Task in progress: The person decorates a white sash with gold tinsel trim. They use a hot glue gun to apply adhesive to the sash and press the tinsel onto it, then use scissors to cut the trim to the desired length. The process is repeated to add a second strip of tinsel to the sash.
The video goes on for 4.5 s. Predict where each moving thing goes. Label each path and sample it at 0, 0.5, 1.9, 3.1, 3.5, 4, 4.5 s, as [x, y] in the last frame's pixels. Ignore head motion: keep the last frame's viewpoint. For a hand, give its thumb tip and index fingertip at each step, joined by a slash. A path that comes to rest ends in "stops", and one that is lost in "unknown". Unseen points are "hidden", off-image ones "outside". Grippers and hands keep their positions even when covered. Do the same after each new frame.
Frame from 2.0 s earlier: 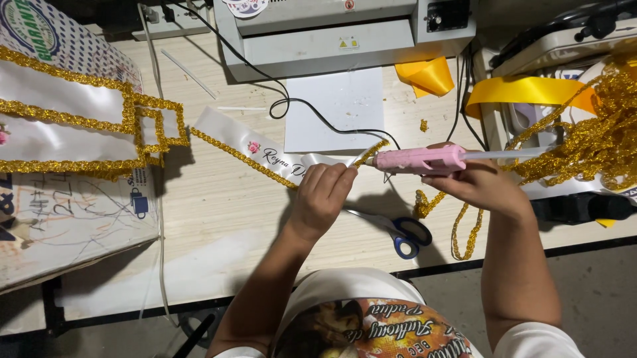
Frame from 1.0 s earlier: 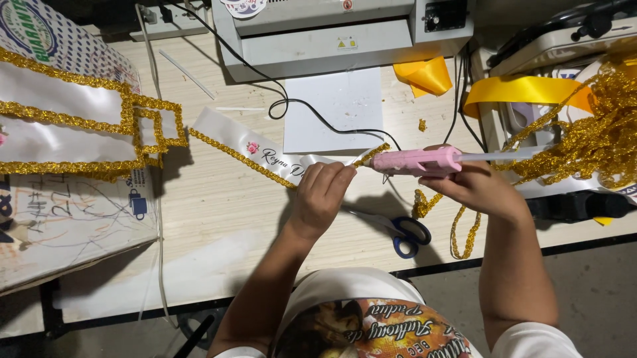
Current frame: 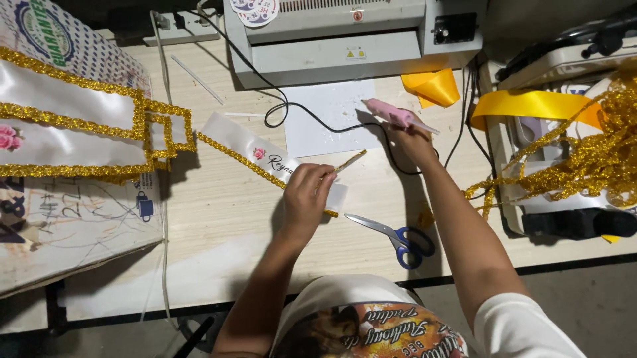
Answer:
white satin sash with script and one gold edge: [287, 171] [294, 171] [274, 175] [278, 183] stops
long gold tinsel trim: [592, 159] [592, 159] [585, 151] [584, 175] stops
left hand: [333, 175]/[330, 169] [353, 183]/[350, 175] [320, 177]/[316, 170] [339, 188]/[336, 179] [342, 191]/[339, 182] stops
right hand: [392, 128]/[394, 115] [410, 167]/[423, 142] [493, 145]/[487, 143] [376, 175]/[379, 158] [354, 186]/[361, 172] [361, 185]/[363, 167] [368, 185]/[368, 181]

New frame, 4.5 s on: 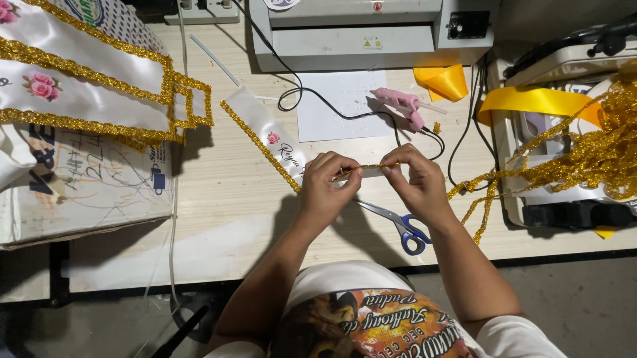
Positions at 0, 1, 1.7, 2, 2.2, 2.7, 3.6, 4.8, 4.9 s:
white satin sash with script and one gold edge: [299, 166] [299, 167] [301, 168] [302, 168] [302, 169] [304, 171] [297, 171] [298, 183] [298, 183]
left hand: [360, 173]/[356, 170] [364, 172]/[358, 169] [366, 168]/[362, 164] [370, 177]/[371, 163] [373, 174]/[358, 142] [368, 171]/[355, 127] [350, 160]/[339, 125] [363, 172]/[361, 139] [363, 171]/[361, 139]
right hand: [385, 170]/[384, 167] [383, 176]/[383, 173] [384, 172]/[383, 168] [392, 162]/[390, 155] [387, 166]/[386, 160] [383, 169]/[382, 165] [428, 147]/[424, 141] [397, 149]/[398, 139] [397, 151]/[398, 140]

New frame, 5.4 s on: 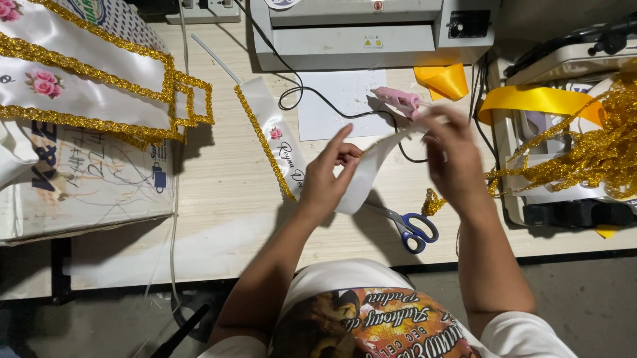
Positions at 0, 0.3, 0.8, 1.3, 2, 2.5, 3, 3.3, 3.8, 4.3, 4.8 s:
white satin sash with script and one gold edge: [301, 179] [349, 178] [309, 170] [365, 140] [414, 64] [293, 99] [368, 156] [371, 161] [380, 164] [387, 160] [387, 160]
long gold tinsel trim: [592, 158] [592, 158] [592, 158] [592, 158] [592, 158] [592, 158] [592, 158] [592, 158] outside [472, 187] [469, 199]
left hand: [358, 161]/[349, 124] [353, 155]/[340, 119] [360, 157]/[352, 121] [354, 148]/[327, 85] [434, 30]/[434, 12] outside [278, 149]/[280, 148] [286, 160]/[286, 163] [288, 167]/[287, 173] [312, 201]/[312, 203] [363, 183]/[363, 184]
right hand: [427, 140]/[418, 122] [418, 155]/[413, 155] [378, 163]/[384, 150] [432, 135]/[446, 112] [345, 130]/[353, 113] [419, 173]/[417, 174] [514, 160]/[515, 158] [521, 141]/[528, 131] [575, 176]/[602, 161] [421, 205]/[423, 203] [394, 210]/[395, 206]

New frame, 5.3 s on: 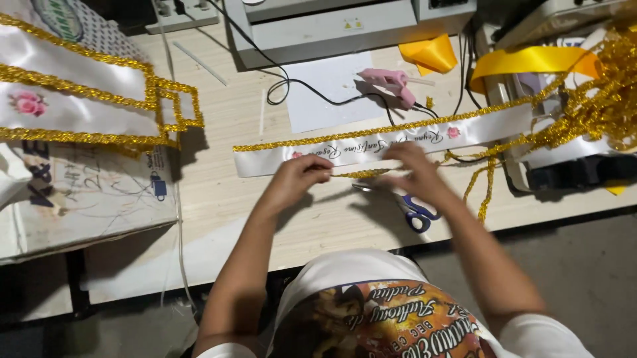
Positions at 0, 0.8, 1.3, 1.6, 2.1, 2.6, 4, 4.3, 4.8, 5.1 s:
long gold tinsel trim: [383, 171] [357, 172] [385, 170] [404, 180] [447, 192] [458, 171] [438, 174] [408, 174] [376, 192] [331, 180]
left hand: [327, 175]/[331, 167] [221, 149]/[221, 145] [138, 160]/[135, 155] [276, 158]/[278, 167] [403, 223]/[401, 209] [271, 231]/[276, 222] [334, 176]/[332, 159] [259, 159]/[269, 145] [307, 155]/[306, 149] [283, 159]/[279, 156]
right hand: [381, 180]/[383, 159] [386, 179]/[378, 183] [498, 188]/[494, 187] [459, 189]/[452, 181] [454, 189]/[453, 165] outside [479, 157]/[475, 149] [567, 171]/[564, 176] [367, 150]/[361, 150] [324, 158]/[320, 156]

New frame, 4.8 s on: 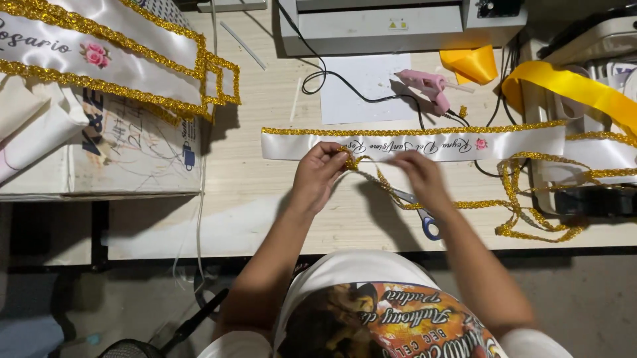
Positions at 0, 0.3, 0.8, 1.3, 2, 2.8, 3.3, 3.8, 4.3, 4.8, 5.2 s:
pink hot glue gun: [426, 86] [426, 86] [426, 86] [426, 86] [426, 85] [520, 37] [307, 135] [280, 146] stops
long gold tinsel trim: [408, 204] [364, 184] [385, 189] [397, 196] [377, 177] stops
left hand: [342, 156]/[342, 149] [317, 156]/[314, 152] [264, 168]/[261, 167] [281, 183]/[280, 179] [293, 188]/[291, 184] [282, 189]/[280, 184] [260, 161]/[249, 161] [265, 155]/[252, 152] stops
right hand: [399, 161]/[392, 160] [354, 161]/[351, 159] [345, 185]/[345, 191] [448, 130]/[456, 127] [433, 98]/[441, 89] [500, 25]/[502, 17] [315, 143]/[313, 135] [284, 153]/[286, 148] stops

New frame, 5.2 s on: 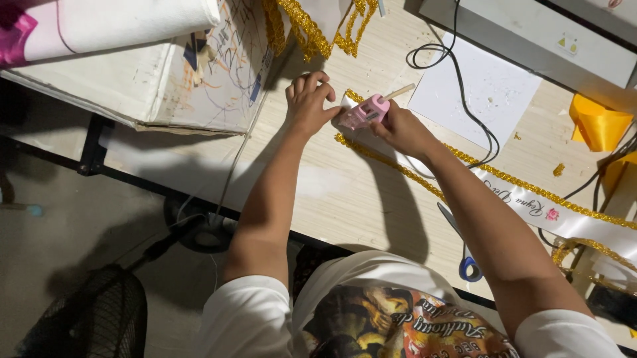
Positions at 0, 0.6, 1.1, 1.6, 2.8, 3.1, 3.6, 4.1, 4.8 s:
pink hot glue gun: [365, 112] [384, 120] [399, 128] [415, 136] [442, 162] [450, 173] [548, 129] [553, 119] [553, 119]
long gold tinsel trim: [416, 179] [416, 179] [416, 179] [416, 179] [416, 179] [416, 179] [416, 179] [429, 191] [430, 186]
left hand: [339, 113]/[328, 102] [342, 110]/[329, 100] [344, 109]/[331, 99] [344, 109]/[332, 100] [343, 110]/[331, 101] [341, 109]/[331, 100] [345, 120]/[340, 112] [349, 142]/[351, 128] [348, 140]/[347, 130]
right hand: [371, 123]/[377, 120] [389, 131]/[394, 125] [403, 138]/[407, 131] [418, 148]/[422, 141] [444, 173]/[450, 165] [449, 190]/[453, 180] [538, 144]/[542, 137] [560, 159]/[577, 156] [410, 180]/[407, 168]

